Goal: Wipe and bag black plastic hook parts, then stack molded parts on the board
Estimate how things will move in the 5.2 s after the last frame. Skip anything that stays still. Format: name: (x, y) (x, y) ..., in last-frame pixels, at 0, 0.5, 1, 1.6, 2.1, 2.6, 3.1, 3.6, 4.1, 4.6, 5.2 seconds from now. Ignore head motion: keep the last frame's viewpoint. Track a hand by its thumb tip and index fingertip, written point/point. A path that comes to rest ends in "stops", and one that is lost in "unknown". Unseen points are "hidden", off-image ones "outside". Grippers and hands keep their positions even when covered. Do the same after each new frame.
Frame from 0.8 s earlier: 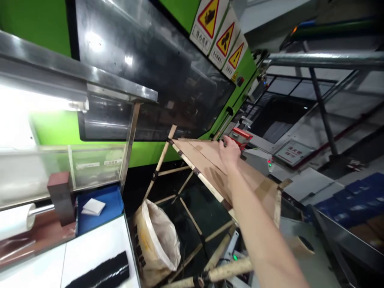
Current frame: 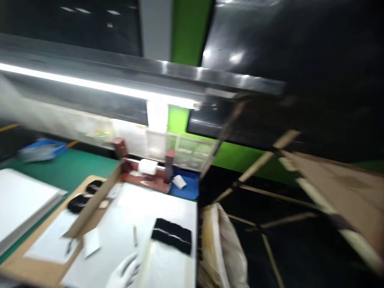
small stack of black plastic hooks: hidden hidden (116, 281) outside (120, 282) (156, 264) (135, 280) (130, 286) outside outside (157, 267)

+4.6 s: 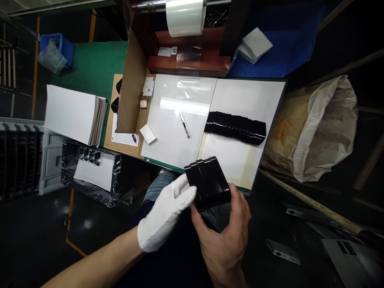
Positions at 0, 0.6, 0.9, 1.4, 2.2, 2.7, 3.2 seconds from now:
small stack of black plastic hooks: (208, 182) (214, 155) (213, 145) stops
stack of black plastic hooks: (114, 105) (114, 105) (114, 105) (114, 105) (115, 103) (104, 104) (87, 121)
left hand: (204, 187)/(208, 164) (163, 167)/(166, 159) (124, 156)/(130, 152) (105, 107)/(104, 103) (119, 110)/(118, 101) (107, 106)/(108, 101) (96, 132)/(79, 107)
right hand: (193, 198)/(232, 183) (206, 159)/(225, 155) (205, 146)/(222, 146) (159, 149)/(187, 146) (144, 152)/(165, 148) (149, 153)/(164, 147) (157, 144)/(172, 137)

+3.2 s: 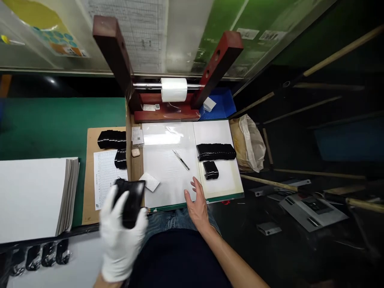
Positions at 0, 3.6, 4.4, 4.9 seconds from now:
stack of black plastic hooks: (129, 200) (212, 132) (205, 135) (202, 136)
stack of black plastic hooks: (121, 159) (226, 131) (213, 135) (216, 135)
left hand: (142, 208)/(128, 188) (241, 128)/(234, 124) (212, 133)/(206, 128) (186, 153)/(184, 138)
right hand: (187, 191)/(193, 178) (240, 129)/(237, 130) (224, 132)/(220, 133) unknown

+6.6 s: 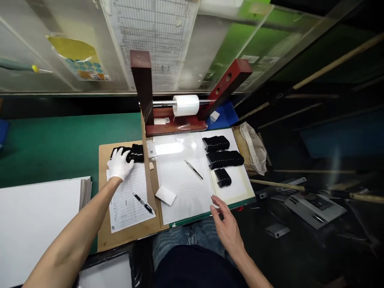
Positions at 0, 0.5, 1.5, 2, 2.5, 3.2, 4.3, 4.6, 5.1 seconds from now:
black plastic hook: hidden hidden (171, 208) (172, 207) (182, 207) (203, 217) (174, 207) (169, 205) (194, 212)
black plastic hook: hidden hidden (224, 206) (220, 203) (189, 209) (207, 214) (177, 204) (173, 202) (198, 208)
black plastic hook: hidden hidden (174, 165) (174, 165) (174, 165) (174, 165) (173, 165) (188, 179) (219, 193)
left hand: (133, 158)/(130, 152) (121, 183)/(118, 175) (171, 220)/(166, 218) (180, 213)/(176, 212) (192, 220)/(188, 213) (212, 243)/(208, 227) (189, 199)/(193, 208) (184, 196)/(189, 202) (216, 205)/(216, 205)
right hand: (212, 206)/(211, 198) (207, 199)/(206, 192) (220, 200)/(224, 199) (219, 200)/(221, 197) (202, 225)/(196, 212) (211, 242)/(207, 223) (174, 173)/(174, 168) (191, 189)/(188, 185) (227, 216)/(223, 205)

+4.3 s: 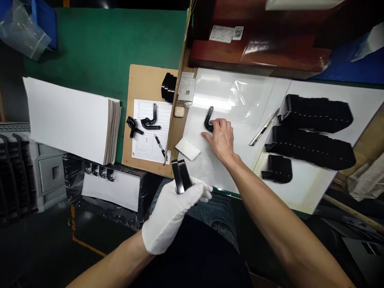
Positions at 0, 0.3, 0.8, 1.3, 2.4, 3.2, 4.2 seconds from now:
black plastic hook: (178, 177) (170, 173) (202, 229) (211, 254) outside outside (264, 238)
black plastic hook: (185, 175) (179, 171) (216, 222) (226, 249) outside outside (270, 234)
black plastic hook: (208, 120) (221, 148) (286, 211) (235, 220) (252, 263) (233, 286) (276, 229)
left hand: (207, 180)/(209, 194) (200, 175)/(205, 182) (284, 271)/(266, 238) unknown
right hand: (204, 131)/(208, 124) (219, 165)/(217, 155) (280, 273)/(287, 248) (239, 284)/(249, 279) unknown

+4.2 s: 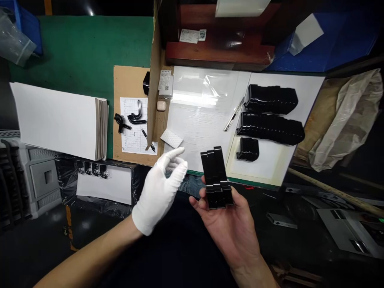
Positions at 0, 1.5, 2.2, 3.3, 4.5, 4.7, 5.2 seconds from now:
black plastic hook: (137, 122) (137, 122) (125, 122) (101, 146) (105, 154) (110, 156) (97, 161)
black plastic hook: (139, 111) (139, 111) (139, 111) (121, 155) (119, 150) (124, 151) (111, 160)
black plastic hook: (122, 126) (122, 126) (122, 126) (122, 126) (93, 145) (107, 148) (100, 158)
left hand: (187, 161)/(184, 149) (131, 149)/(132, 144) (116, 151)/(120, 149) (83, 147)/(93, 147) (95, 150)/(102, 149) (99, 152)/(104, 153) (87, 158)/(94, 158)
right hand: (231, 184)/(210, 183) (196, 134)/(192, 119) (115, 121)/(118, 116) (82, 153)/(100, 151) (88, 151)/(83, 154) (91, 165)/(98, 166) (117, 129)/(122, 123)

